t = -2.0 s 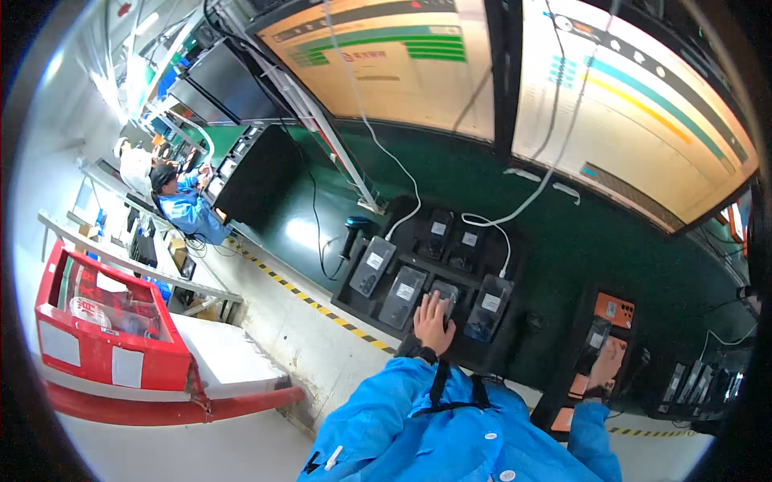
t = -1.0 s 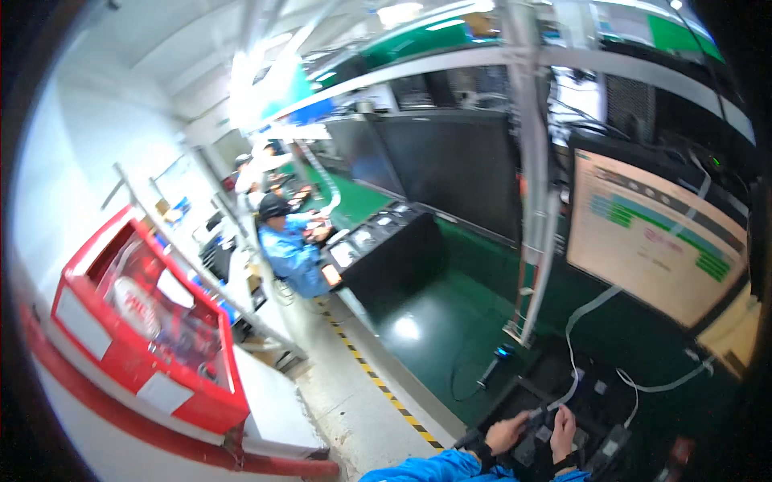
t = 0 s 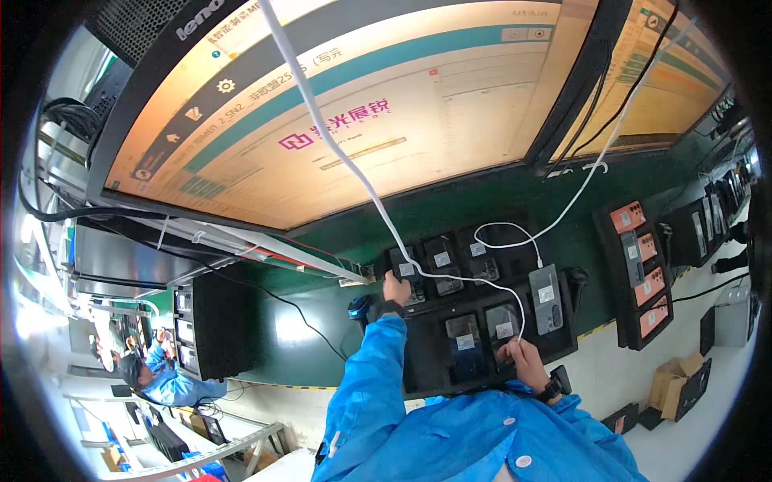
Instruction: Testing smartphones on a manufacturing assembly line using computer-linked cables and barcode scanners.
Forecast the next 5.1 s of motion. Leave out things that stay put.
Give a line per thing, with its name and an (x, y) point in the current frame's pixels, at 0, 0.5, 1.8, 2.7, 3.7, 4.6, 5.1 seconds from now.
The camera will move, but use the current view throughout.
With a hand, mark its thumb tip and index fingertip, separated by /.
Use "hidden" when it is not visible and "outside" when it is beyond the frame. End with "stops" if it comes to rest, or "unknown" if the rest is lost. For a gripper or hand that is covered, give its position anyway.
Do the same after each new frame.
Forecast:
dark smartphone with white label: (466, 347) (466, 347) (466, 347) (472, 368) (494, 346) hidden hidden
blue and black barcode scanner: (361, 311) (362, 321) (371, 323) (360, 341) hidden hidden hidden
white USB cable: (404, 251) (401, 257) (387, 208) (367, 267) (435, 253) hidden hidden
left hand: (400, 278)/(388, 267) (382, 334)/(373, 333) (380, 326)/(361, 319) (468, 361)/(465, 354) (609, 400)/(611, 395) (706, 282)/(704, 280) (682, 203)/(675, 205)
right hand: (511, 344)/(502, 353) (494, 325)/(480, 325) (460, 325)/(474, 321) (471, 357)/(468, 351) (575, 436)/(571, 436) (702, 286)/(698, 286) (693, 195)/(692, 196)

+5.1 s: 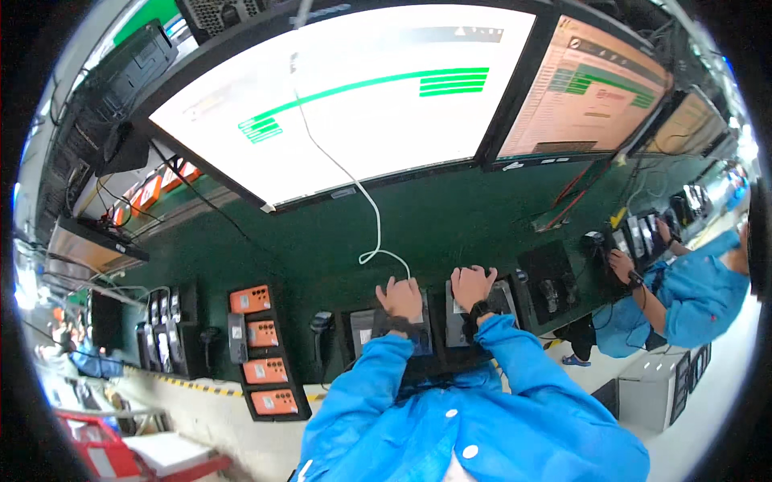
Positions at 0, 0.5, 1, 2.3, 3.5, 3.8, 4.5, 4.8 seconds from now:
black barcode scanner: (522, 283) (522, 283) hidden (527, 325) (522, 284) stops
white USB cable: (368, 199) (327, 240) (277, 219) (394, 226) (388, 242) (391, 225) (401, 242) (398, 240)
black foam tray of phones: (431, 325) (435, 323) (419, 240) (442, 196) stops
dark smartphone with white label: (410, 321) (416, 323) (398, 239) (424, 204) stops
left hand: (415, 284)/(409, 286) (382, 338)/(378, 336) (335, 267)/(328, 268) (480, 322)/(469, 316) (504, 313)/(491, 308) (506, 315)/(493, 310) (446, 328)/(442, 321) (321, 329)/(311, 328)
right hand: (456, 271)/(462, 272) (500, 307)/(499, 296) (495, 237)/(503, 239) (526, 331)/(529, 323) (514, 297)/(513, 294) (518, 300)/(517, 296) (447, 312)/(441, 309) (421, 326)/(419, 344)

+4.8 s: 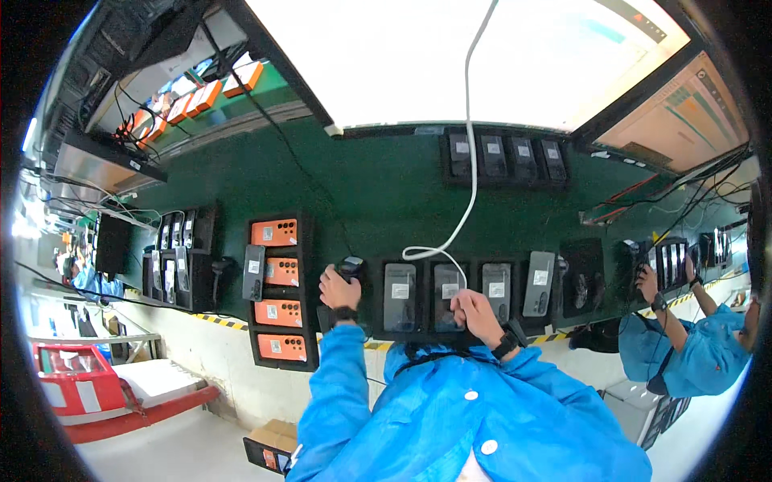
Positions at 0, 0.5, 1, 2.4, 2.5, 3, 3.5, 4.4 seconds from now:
black barcode scanner: (349, 275) (388, 319) (358, 302) (351, 260) stops
white USB cable: (472, 199) (452, 193) (451, 187) (442, 216) (445, 215) (457, 171) (370, 203) (370, 203)
gray smartphone with white label: (399, 296) (399, 296) (399, 296) (405, 318) (404, 317) (411, 285) stops
left hand: (347, 275)/(336, 272) (388, 338)/(380, 323) (368, 322)/(365, 313) (403, 310)/(401, 296) (402, 313)/(398, 296) (355, 387)/(350, 382) (313, 422)/(312, 419) (236, 389)/(241, 388)
right hand: (459, 293)/(452, 311) (418, 273)/(410, 273) (405, 274)/(405, 287) (410, 301)/(409, 295) (410, 303)/(408, 296) (419, 242)/(422, 234) (294, 387)/(284, 368) (202, 241)/(210, 235)

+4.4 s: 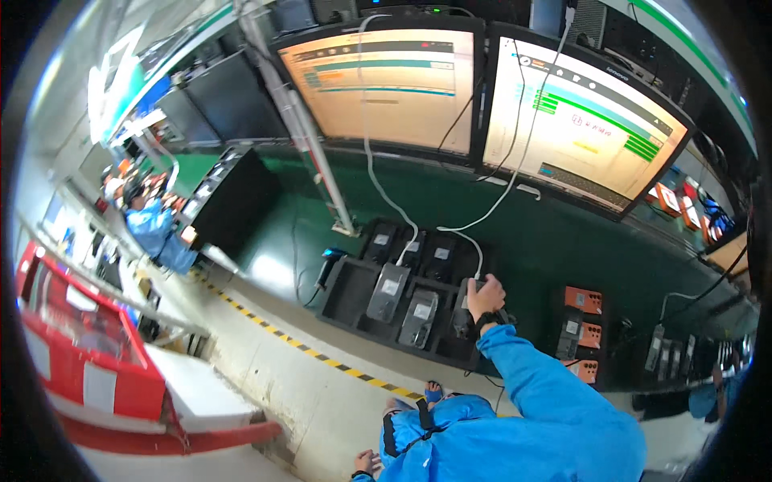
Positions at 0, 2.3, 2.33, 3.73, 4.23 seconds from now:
dark smartphone with white label: (469, 306) (484, 178) stops
white USB cable: (508, 187) (508, 187) (508, 187) (547, 207) (451, 190)
left hand: (368, 450)/(370, 450) (376, 316)/(378, 317) (383, 315)/(386, 315) (429, 318)/(427, 311) (428, 327)/(430, 317)
right hand: (474, 281)/(488, 279) (518, 320)/(515, 331) (520, 320)/(515, 331) (490, 306)/(484, 305) (436, 311)/(435, 308)

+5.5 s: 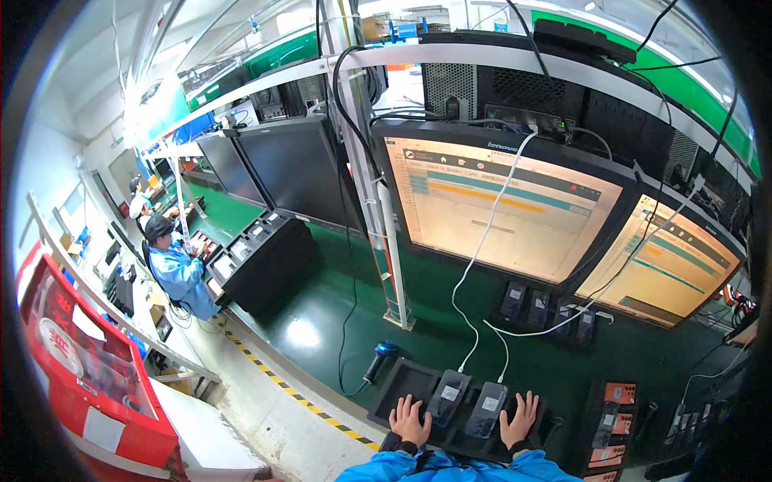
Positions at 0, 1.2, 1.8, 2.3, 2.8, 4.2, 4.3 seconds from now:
left hand: (429, 414)/(420, 403) (427, 420)/(421, 410) (429, 418)/(423, 407) (440, 407)/(431, 395) (435, 407)/(430, 401) (415, 413)/(418, 398) (413, 412)/(415, 399)
right hand: (503, 414)/(519, 396) (524, 431)/(544, 422) (526, 429)/(545, 419) (515, 423)/(535, 410) (480, 414)/(485, 405) (592, 426)/(606, 426) (589, 427)/(607, 425)

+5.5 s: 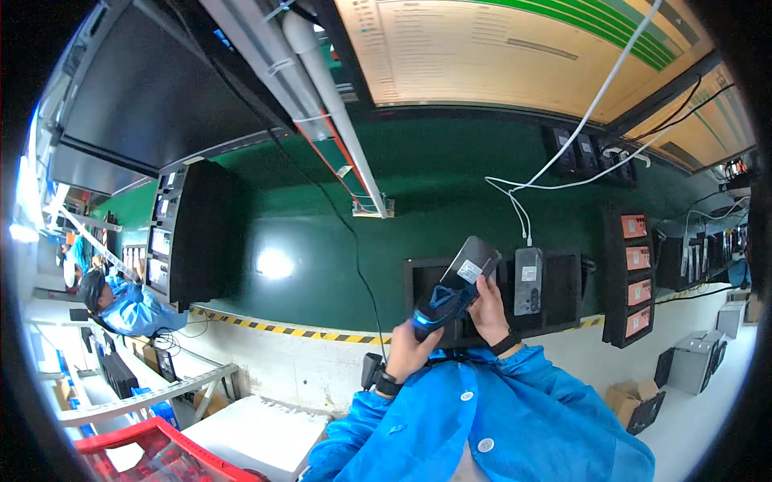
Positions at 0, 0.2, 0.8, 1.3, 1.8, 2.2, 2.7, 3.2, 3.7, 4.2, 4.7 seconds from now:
gray smartphone with white label: (468, 272) (460, 270) (450, 275) (453, 276) (453, 277) (453, 271) (464, 297) (419, 307) (435, 321) (460, 325) (441, 307)
blue and black barcode scanner: (439, 307) (439, 304) (432, 305) (432, 308) (433, 309) (430, 303) (378, 259) stops
white USB cable: (575, 134) (575, 134) (575, 134) (575, 134) (575, 134) (575, 134) (575, 134) (527, 158) (491, 150) (430, 182) (414, 151)
left hand: (438, 330)/(431, 324) (441, 327)/(432, 320) (435, 324)/(424, 321) (436, 326)/(426, 321) (437, 328)/(425, 323) (431, 322)/(422, 322) (412, 280)/(397, 264) (404, 296)/(404, 295) (435, 313)/(434, 313) (458, 324)/(452, 317) (445, 295)/(439, 292)
right hand: (481, 277)/(470, 270) (474, 276)/(463, 272) (464, 280)/(453, 278) (469, 278)/(454, 280) (466, 280)/(453, 278) (468, 276)/(452, 277) (470, 286)/(459, 282) (523, 234)/(525, 227) (546, 246)/(545, 248) (472, 305)/(468, 300) (497, 297)/(486, 290)

